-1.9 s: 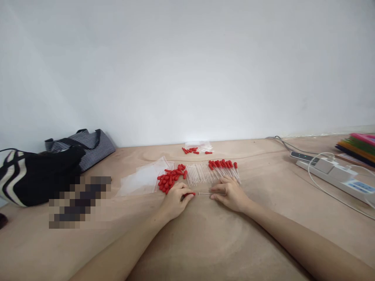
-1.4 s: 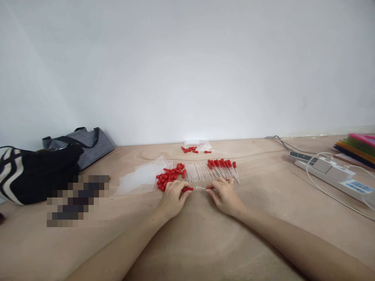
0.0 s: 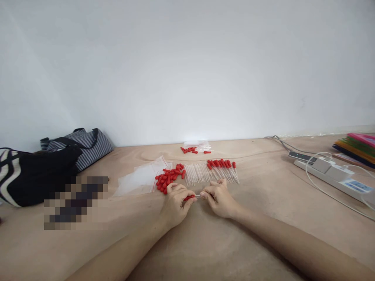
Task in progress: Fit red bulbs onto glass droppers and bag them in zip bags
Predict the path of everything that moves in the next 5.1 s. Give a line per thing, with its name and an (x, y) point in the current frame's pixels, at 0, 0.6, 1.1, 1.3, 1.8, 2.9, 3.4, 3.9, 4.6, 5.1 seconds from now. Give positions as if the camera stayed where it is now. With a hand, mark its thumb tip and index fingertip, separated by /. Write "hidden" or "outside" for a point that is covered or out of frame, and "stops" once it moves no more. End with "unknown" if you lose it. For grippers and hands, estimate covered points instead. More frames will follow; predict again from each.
red rubber bulb: (189, 197) (192, 196) (190, 184) (211, 166) (211, 166) hidden hidden hidden hidden hidden
glass dropper tube: (200, 196) (200, 195) (204, 185) (217, 176) (217, 177) hidden hidden hidden hidden hidden
glass dropper tube: hidden hidden hidden hidden hidden hidden (206, 194) (203, 194) (199, 195) (199, 199)
left hand: (196, 198)/(195, 200) (196, 197)/(199, 196) (190, 187)/(189, 177) (183, 185)/(183, 177) (183, 187)/(184, 184) (183, 176)/(185, 173) (183, 200)/(183, 199) (184, 195)/(187, 195) (190, 196)/(191, 196) (193, 200)/(193, 200)
right hand: (202, 192)/(205, 203) (200, 191)/(202, 206) (209, 188)/(206, 189) (219, 173)/(219, 174) (219, 172)/(223, 176) (214, 170)/(215, 171) (216, 194)/(218, 194) (207, 194)/(206, 195) (204, 196)/(201, 199) (202, 197)/(202, 203)

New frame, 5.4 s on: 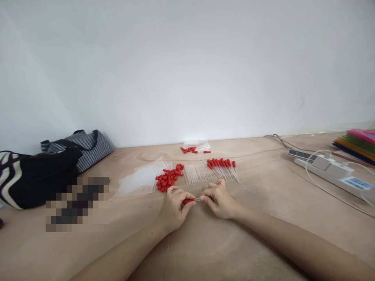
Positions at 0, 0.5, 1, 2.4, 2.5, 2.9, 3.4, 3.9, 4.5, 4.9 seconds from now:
glass dropper tube: hidden hidden hidden hidden hidden hidden (210, 185) (204, 192) (201, 195) (201, 196)
left hand: (194, 201)/(194, 203) (196, 201)/(195, 200) (194, 199)/(193, 201) (176, 185)/(173, 182) (176, 185)/(171, 184) (173, 185)/(171, 186) (189, 200)/(191, 194) (191, 195)/(192, 195) (191, 197)/(193, 198) (194, 198)/(194, 201)
right hand: (201, 197)/(203, 206) (202, 193)/(204, 204) (201, 201)/(203, 204) (210, 169)/(213, 174) (209, 170)/(213, 173) (208, 169)/(211, 173) (216, 189)/(210, 189) (208, 195)/(204, 197) (206, 197)/(203, 201) (206, 196)/(204, 200)

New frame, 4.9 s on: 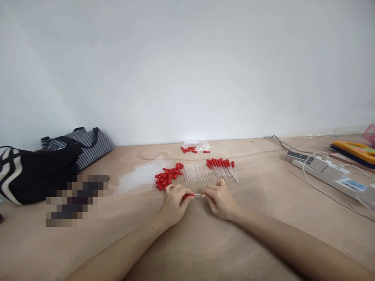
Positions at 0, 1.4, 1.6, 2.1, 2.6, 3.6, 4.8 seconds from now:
red rubber bulb: (189, 196) (192, 184) (221, 157) (222, 160) hidden hidden hidden
glass dropper tube: (199, 195) (204, 186) (227, 166) hidden hidden hidden hidden
red rubber bulb: hidden hidden hidden hidden hidden (181, 183) (188, 190)
glass dropper tube: hidden hidden hidden hidden hidden (211, 174) (199, 192)
left hand: (192, 197)/(192, 200) (188, 190)/(192, 183) (181, 187)/(182, 178) (175, 185)/(175, 178) (172, 180)/(170, 177) (179, 185)/(180, 185) (190, 192)/(193, 194)
right hand: (205, 195)/(202, 199) (209, 187)/(207, 189) (227, 168)/(225, 171) (226, 168)/(229, 173) (209, 173)/(212, 175) (210, 172)/(210, 175) (204, 194)/(201, 198)

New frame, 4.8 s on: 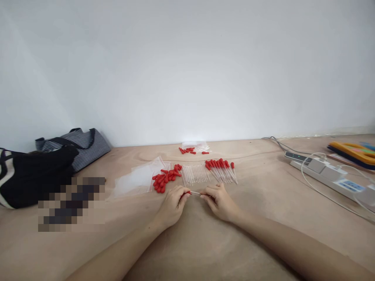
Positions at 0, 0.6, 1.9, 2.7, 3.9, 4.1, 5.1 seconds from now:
red rubber bulb: (186, 192) (189, 200) (187, 201) (187, 200) hidden hidden hidden
left hand: (189, 194)/(191, 196) (193, 200)/(193, 204) (197, 203)/(192, 204) (194, 203)/(194, 200) (170, 182)/(169, 177) (169, 181)/(169, 177) (183, 185)/(183, 184)
right hand: (203, 195)/(200, 200) (203, 197)/(204, 203) (198, 194)/(201, 206) (202, 199)/(201, 203) (210, 172)/(210, 174) (208, 172)/(210, 175) (213, 190)/(215, 192)

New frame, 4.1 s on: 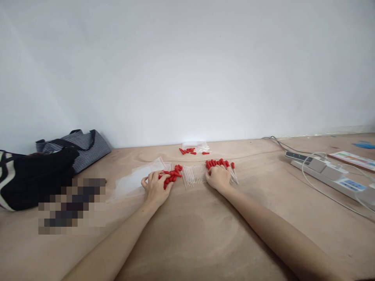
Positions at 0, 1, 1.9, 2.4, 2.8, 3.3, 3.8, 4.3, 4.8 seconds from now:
red rubber bulb: hidden (185, 185) (188, 194) (188, 194) (189, 197) (188, 199) (190, 203) (188, 197) (226, 159)
glass dropper tube: hidden (207, 188) (203, 189) (200, 195) (200, 195) (199, 198) (199, 202) (202, 197) (233, 166)
left hand: (170, 182)/(170, 178) (184, 186)/(184, 184) (191, 195)/(193, 196) (192, 195)/(192, 197) (192, 197)/(193, 200) (193, 199)/(192, 200) (196, 204)/(195, 206) (194, 199)/(194, 201) (181, 190)/(177, 177)
right hand: (208, 172)/(210, 175) (214, 191)/(216, 193) (209, 190)/(208, 192) (205, 197)/(204, 201) (206, 195)/(203, 199) (204, 197)/(203, 200) (201, 198)/(203, 209) (205, 197)/(205, 200) (231, 166)/(231, 173)

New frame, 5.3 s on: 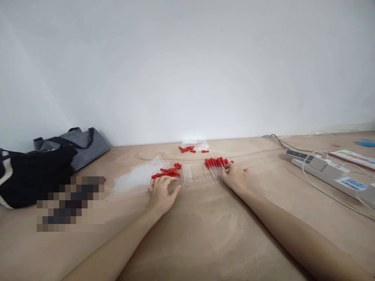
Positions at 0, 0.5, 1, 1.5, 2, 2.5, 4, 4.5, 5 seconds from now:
red rubber bulb: hidden hidden hidden (177, 166) (187, 191) (186, 191) (186, 200) (186, 195) (187, 197)
glass dropper tube: hidden hidden (201, 166) (209, 169) (200, 189) (198, 192) (196, 197) stops
left hand: (178, 186)/(177, 181) (172, 175)/(171, 172) (177, 173)/(179, 174) (179, 171)/(180, 171) (188, 194)/(192, 193) (188, 193)/(191, 193) (192, 199)/(192, 203) (190, 196)/(191, 197) (192, 198)/(193, 200)
right hand: (224, 168)/(225, 170) (209, 168)/(210, 172) (203, 168)/(206, 168) (213, 173)/(211, 174) (205, 192)/(204, 195) (203, 195)/(198, 195) (199, 194)/(199, 203) stops

